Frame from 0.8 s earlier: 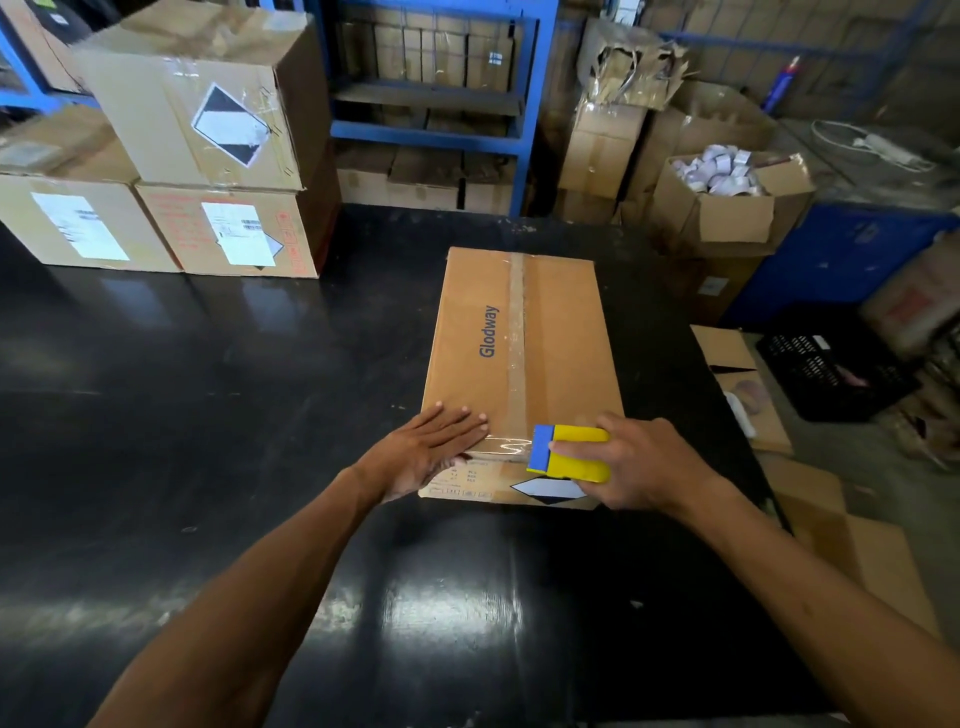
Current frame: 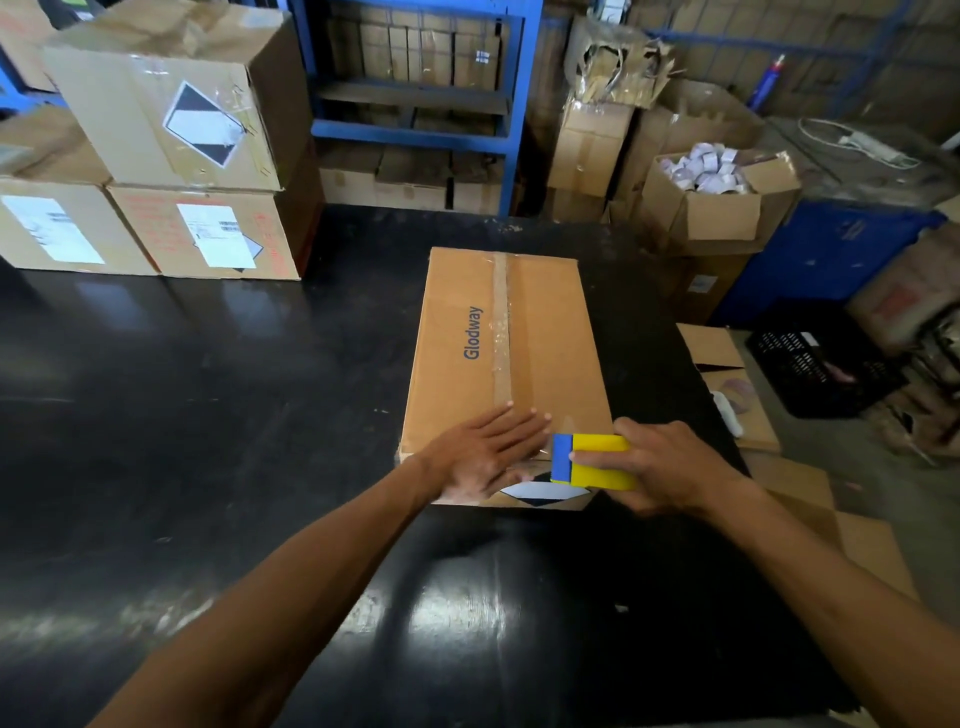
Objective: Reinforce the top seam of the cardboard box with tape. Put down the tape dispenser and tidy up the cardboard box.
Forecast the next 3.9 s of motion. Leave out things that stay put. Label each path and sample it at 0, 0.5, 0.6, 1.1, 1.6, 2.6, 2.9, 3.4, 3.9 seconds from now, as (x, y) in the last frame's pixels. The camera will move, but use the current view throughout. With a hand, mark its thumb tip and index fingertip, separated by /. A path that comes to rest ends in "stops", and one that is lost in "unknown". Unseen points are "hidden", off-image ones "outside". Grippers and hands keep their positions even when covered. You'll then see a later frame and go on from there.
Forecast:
brown Glodway cardboard box: (504, 368) (509, 365) (509, 366) (519, 366) (524, 367) (527, 368) (523, 369) stops
yellow and blue tape dispenser: (591, 461) (611, 454) (628, 459) (702, 454) (755, 452) (711, 458) (695, 466) (742, 482) (760, 485)
left hand: (523, 469)/(540, 425) (528, 466)/(540, 423) (529, 466)/(540, 423) (579, 467)/(588, 421) (589, 467)/(600, 421) (590, 466)/(598, 423) (590, 468)/(599, 423) (601, 469)/(618, 424) (630, 453)/(608, 392)
right hand: (606, 496)/(572, 452) (597, 482)/(568, 440) (612, 488)/(581, 442) (685, 493)/(648, 456) (712, 481)/(673, 433) (671, 491)/(653, 457) (660, 496)/(646, 468) (696, 469)/(695, 450) (726, 461)/(723, 457)

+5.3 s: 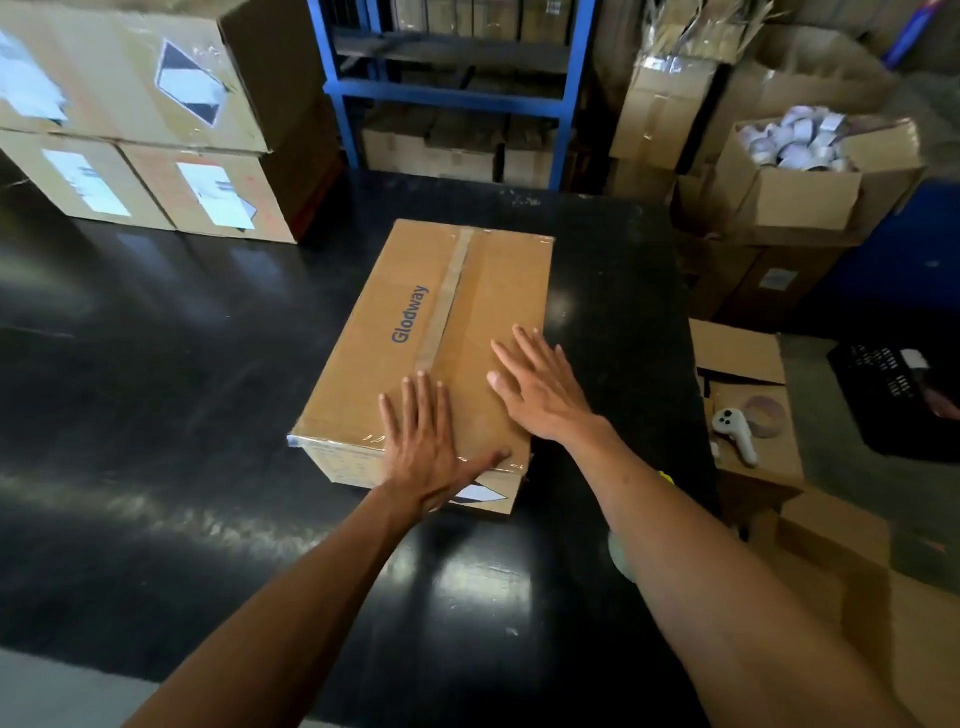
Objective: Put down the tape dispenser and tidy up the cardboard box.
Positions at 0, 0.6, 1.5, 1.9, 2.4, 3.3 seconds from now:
brown Glodway cardboard box: (437, 353) (440, 355) (441, 365) (439, 372) stops
left hand: (504, 447)/(435, 383) (396, 462)/(404, 369) (393, 472)/(390, 370) (369, 441)/(376, 348) stops
right hand: (495, 373)/(499, 339) (438, 413)/(474, 383) (502, 385)/(550, 357) (508, 414)/(566, 387) (511, 453)/(574, 397) (511, 458)/(573, 397)

